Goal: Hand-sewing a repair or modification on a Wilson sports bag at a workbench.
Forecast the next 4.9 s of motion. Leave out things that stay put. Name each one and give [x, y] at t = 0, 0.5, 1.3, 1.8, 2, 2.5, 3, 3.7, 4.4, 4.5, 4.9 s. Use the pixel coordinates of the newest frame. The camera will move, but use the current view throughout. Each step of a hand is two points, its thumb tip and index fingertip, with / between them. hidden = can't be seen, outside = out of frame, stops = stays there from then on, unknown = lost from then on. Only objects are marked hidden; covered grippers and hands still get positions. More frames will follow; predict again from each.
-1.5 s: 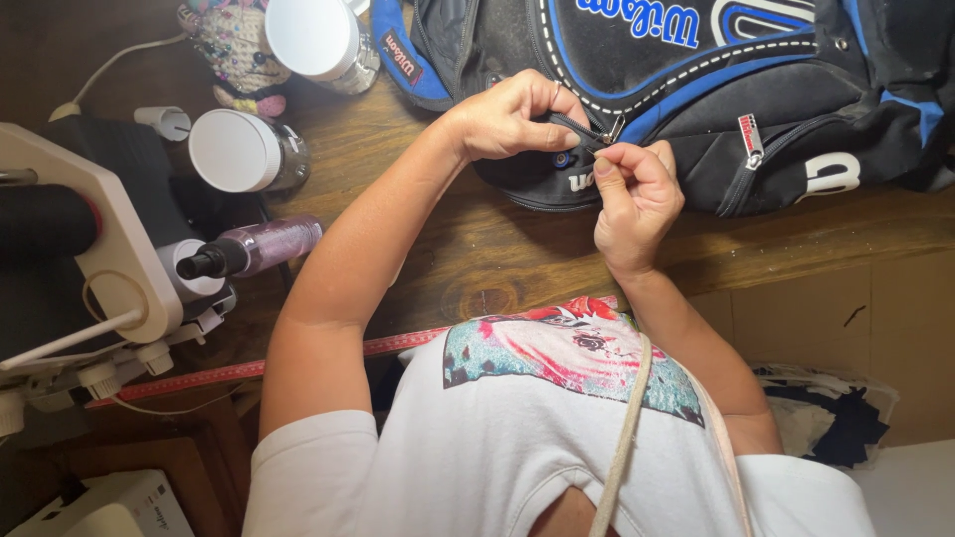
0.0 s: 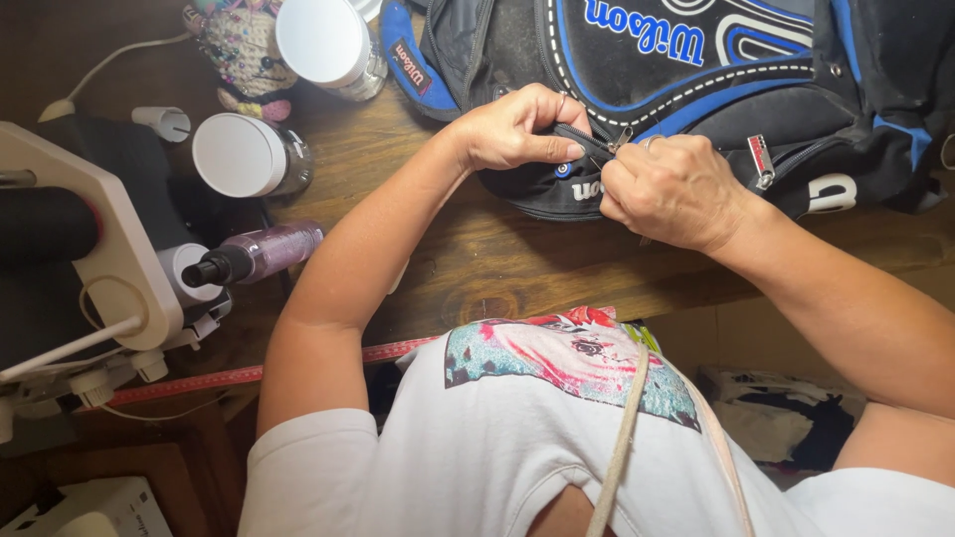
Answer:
sewing needle with thread: [610, 146] [603, 157] [585, 157] hidden hidden hidden hidden hidden [585, 156] stops
left hand: [581, 155]/[580, 154] [568, 171]/[577, 140] [559, 169]/[557, 150] [559, 163]/[557, 146] [555, 160]/[547, 146] [565, 160]/[532, 146] [565, 164]/[557, 104] [563, 163]/[566, 147] stops
right hand: [622, 171]/[639, 192] [631, 165]/[652, 123] [583, 167]/[595, 153] [561, 152]/[565, 150] [555, 144]/[573, 150] [553, 54]/[558, 58] [408, 100]/[396, 95] [636, 176]/[628, 177] [611, 160]/[605, 160] stops

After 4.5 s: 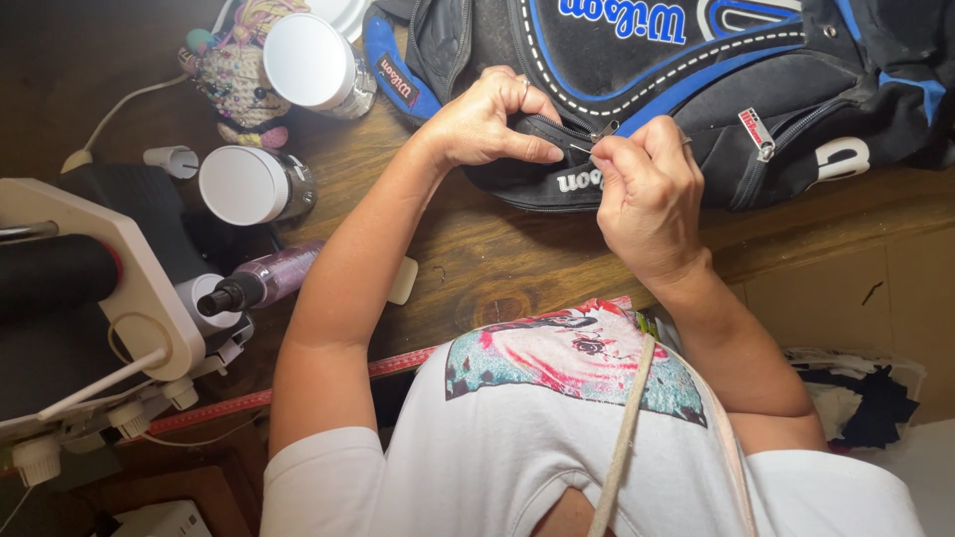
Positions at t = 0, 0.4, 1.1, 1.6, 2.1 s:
left hand: [559, 159]/[559, 139] [557, 159]/[562, 136] [556, 143]/[565, 138] [554, 141]/[565, 140] [549, 155]/[559, 140]

